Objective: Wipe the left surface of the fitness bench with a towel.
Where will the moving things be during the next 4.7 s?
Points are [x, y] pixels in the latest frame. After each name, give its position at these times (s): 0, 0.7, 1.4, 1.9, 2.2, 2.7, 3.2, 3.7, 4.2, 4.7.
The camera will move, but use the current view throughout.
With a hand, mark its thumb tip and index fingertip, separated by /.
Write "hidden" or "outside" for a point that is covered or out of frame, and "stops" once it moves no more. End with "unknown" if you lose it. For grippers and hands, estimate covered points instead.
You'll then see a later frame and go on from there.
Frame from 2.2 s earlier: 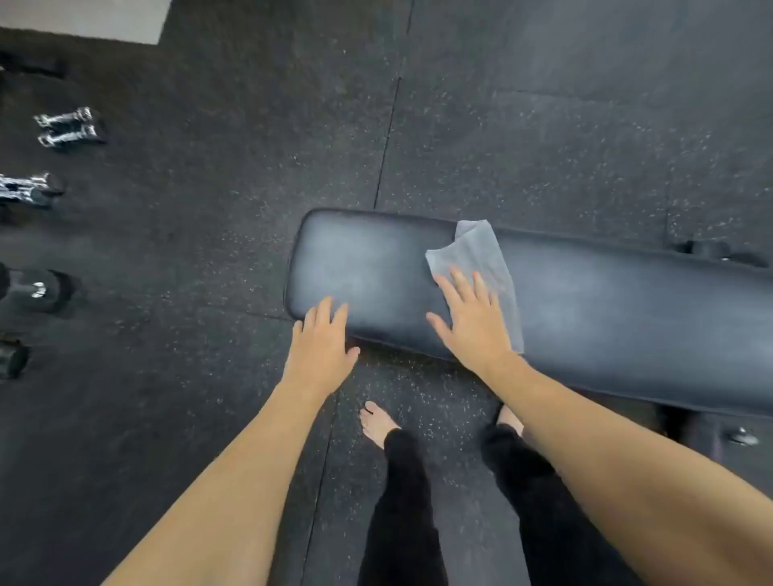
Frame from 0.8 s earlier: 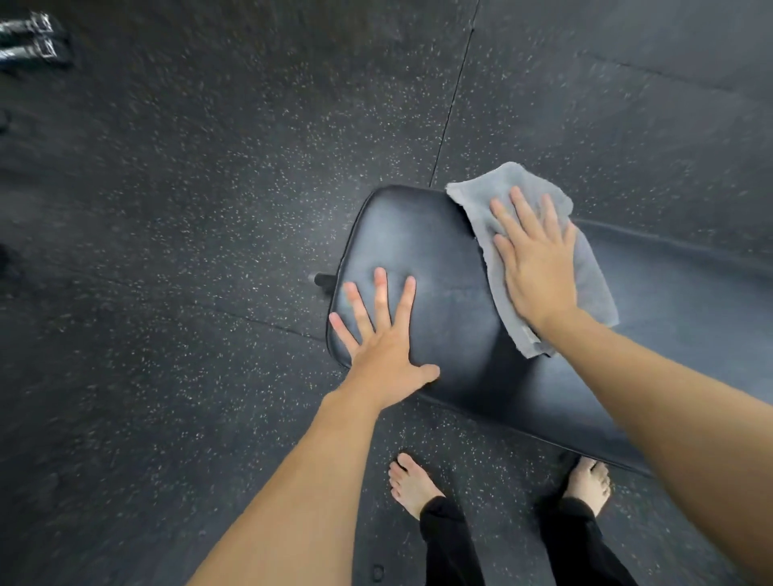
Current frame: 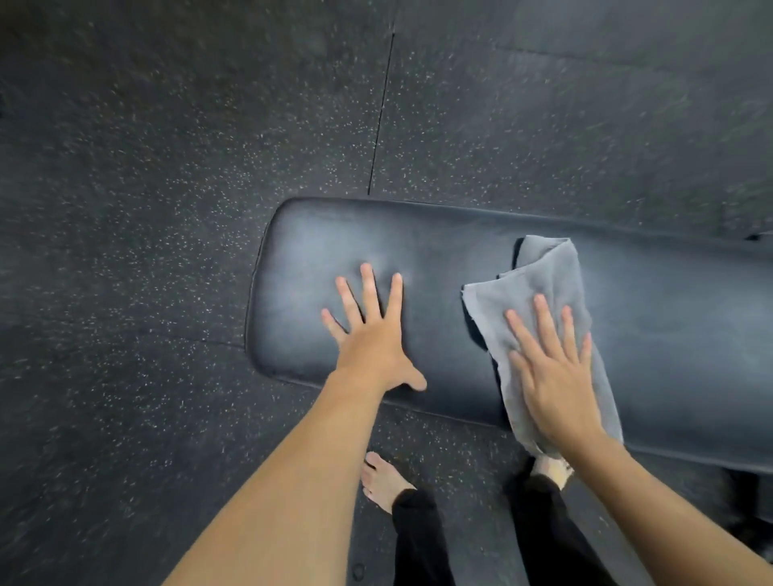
gray towel: [543, 338] [581, 267] [656, 377] [732, 341] [653, 280] outside [742, 392] outside outside outside
left hand: [422, 379]/[392, 271] [448, 397]/[393, 270] [528, 394]/[488, 270] [678, 391]/[603, 269] [677, 386]/[605, 268] [684, 397]/[613, 269] [678, 404]/[618, 274] outside outside outside
right hand: [516, 352]/[510, 314] [552, 239]/[552, 209] [633, 403]/[628, 365] [703, 345]/[694, 309] [639, 269]/[626, 239] [766, 329]/[769, 291] [717, 421]/[714, 379] outside outside outside

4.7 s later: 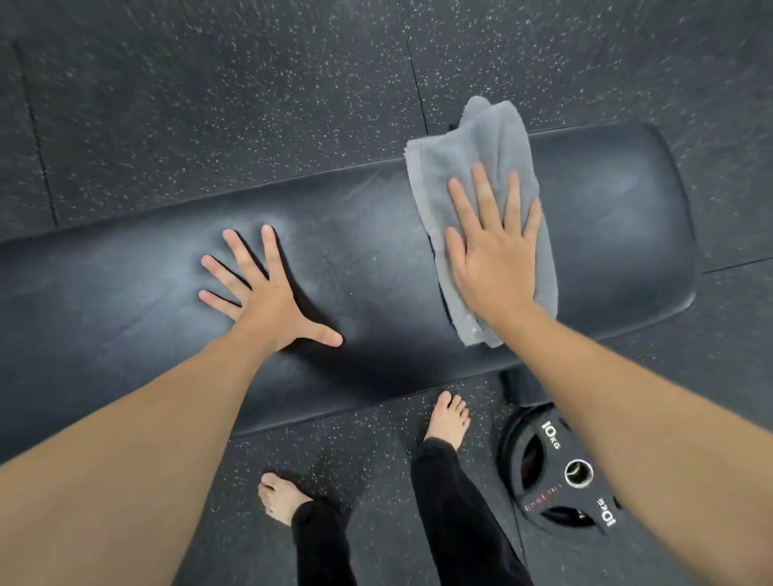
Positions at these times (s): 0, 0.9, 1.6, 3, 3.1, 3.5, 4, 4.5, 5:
gray towel: [483, 222] [576, 275] [620, 179] [571, 177] [554, 182] [472, 195] [195, 241] [284, 227] [65, 265]
left hand: [351, 349]/[268, 231] [488, 322]/[442, 185] [486, 319]/[441, 184] [481, 314]/[435, 183] [483, 314]/[436, 186] [252, 321]/[180, 204] [194, 360]/[131, 242] [173, 353]/[124, 237] [7, 382]/outside
right hand: [456, 227]/[462, 183] [553, 316]/[559, 272] [598, 152]/[601, 118] [536, 128]/[536, 131] [519, 132]/[521, 131] [434, 155]/[453, 141] [133, 210]/[169, 215] [251, 202]/[263, 177] outside/[44, 234]

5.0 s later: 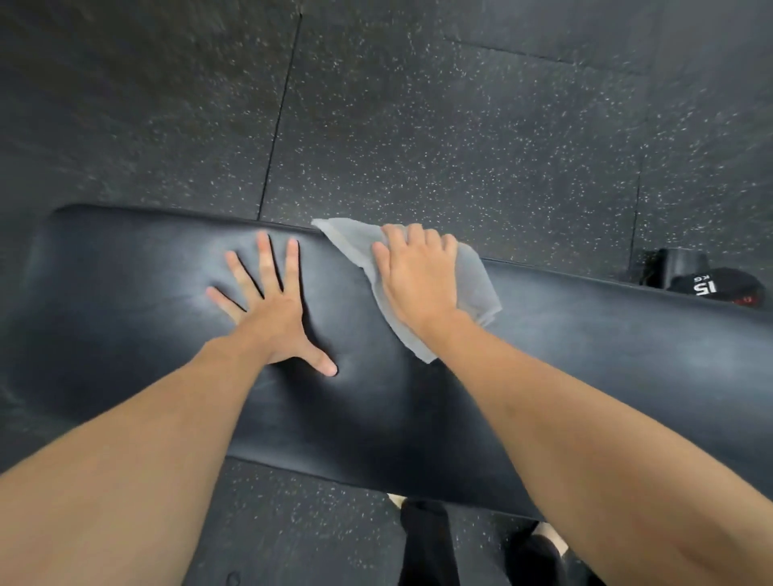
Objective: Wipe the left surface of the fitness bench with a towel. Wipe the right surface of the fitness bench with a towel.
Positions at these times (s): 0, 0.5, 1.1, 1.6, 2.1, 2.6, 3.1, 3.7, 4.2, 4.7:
gray towel: [413, 280] [491, 295] [332, 264] [425, 280] [207, 244] [107, 236] [79, 339] [142, 369] [282, 395] [420, 433]
left hand: [343, 377]/[289, 241] [341, 377]/[285, 240] [345, 368]/[269, 246] [341, 373]/[286, 240] [139, 363]/[65, 257] [130, 350]/[90, 271] outside outside/[20, 312] [236, 367]/[218, 310] [345, 485]/[302, 349]
right hand: [386, 242]/[395, 241] [465, 276]/[473, 251] [297, 228]/[307, 222] [408, 263]/[412, 239] [167, 217]/[184, 203] [44, 216]/[78, 217] [22, 389]/[34, 375] [115, 413]/[107, 362] [259, 461]/[250, 401] [371, 481]/[394, 407]

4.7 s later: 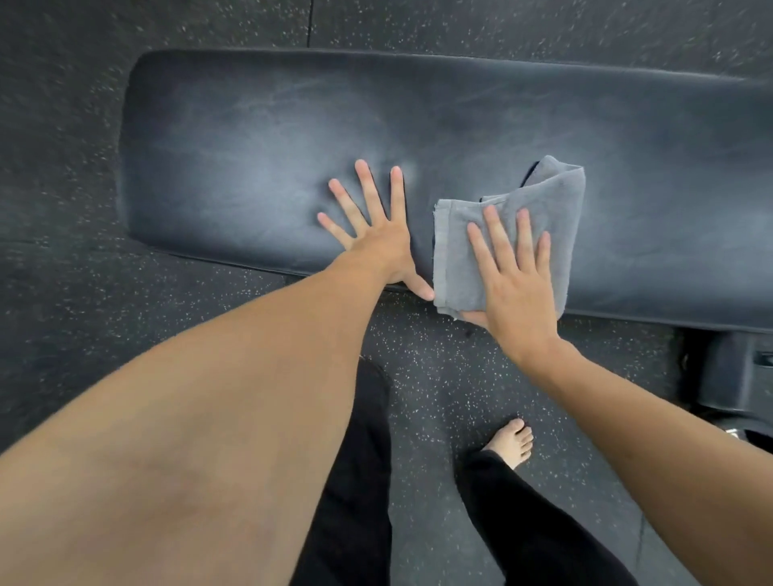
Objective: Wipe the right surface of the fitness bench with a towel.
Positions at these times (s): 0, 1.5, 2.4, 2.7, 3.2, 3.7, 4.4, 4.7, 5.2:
gray towel: [507, 248] [712, 267] outside outside outside outside outside outside outside
left hand: [439, 297]/[388, 170] [571, 302]/[525, 165] [706, 305]/[706, 178] outside outside outside outside outside outside
right hand: [457, 307]/[481, 220] [665, 330]/[687, 249] outside outside outside outside outside outside outside

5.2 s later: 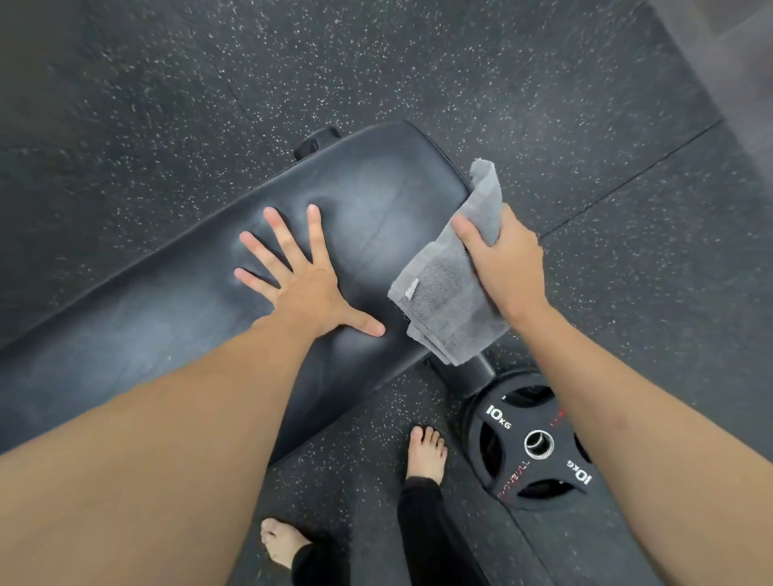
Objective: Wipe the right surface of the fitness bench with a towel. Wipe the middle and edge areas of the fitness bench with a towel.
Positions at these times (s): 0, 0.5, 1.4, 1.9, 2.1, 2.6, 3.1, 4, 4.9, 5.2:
gray towel: [457, 275] [396, 350] [153, 415] [153, 456] [146, 468] [22, 551] [74, 521] outside outside [8, 574]
left hand: [391, 336]/[311, 207] [380, 327]/[315, 216] [127, 513]/[17, 452] [119, 523]/[16, 457] [102, 533]/[14, 463] outside outside outside outside outside
right hand: [458, 217]/[474, 231] [411, 316]/[484, 320] [89, 436]/[101, 376] [202, 566]/[142, 457] [202, 531]/[117, 483] outside [145, 566]/[38, 537] outside outside outside

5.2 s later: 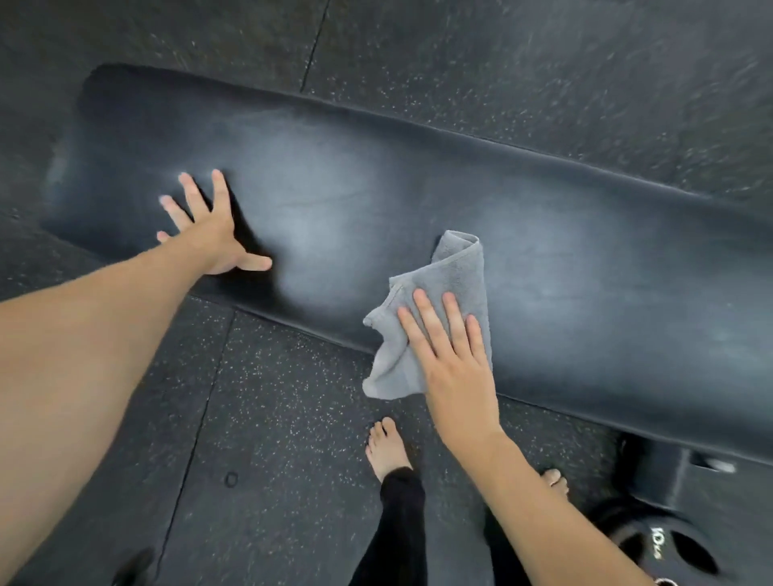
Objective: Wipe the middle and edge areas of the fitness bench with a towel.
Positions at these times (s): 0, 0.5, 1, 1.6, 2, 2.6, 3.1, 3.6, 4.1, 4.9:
gray towel: [435, 317] [765, 390] [638, 267] outside outside outside outside outside outside [584, 259]
left hand: [271, 269]/[220, 176] [632, 352]/[550, 225] [590, 338]/[555, 223] [618, 361]/[566, 228] [607, 359]/[566, 227] [765, 322]/[770, 259] outside outside [734, 356]/[757, 278] [522, 372]/[511, 237]
right hand: [441, 363]/[412, 304] [700, 412]/[736, 337] [599, 265]/[620, 209] outside outside outside outside outside outside [564, 244]/[566, 206]

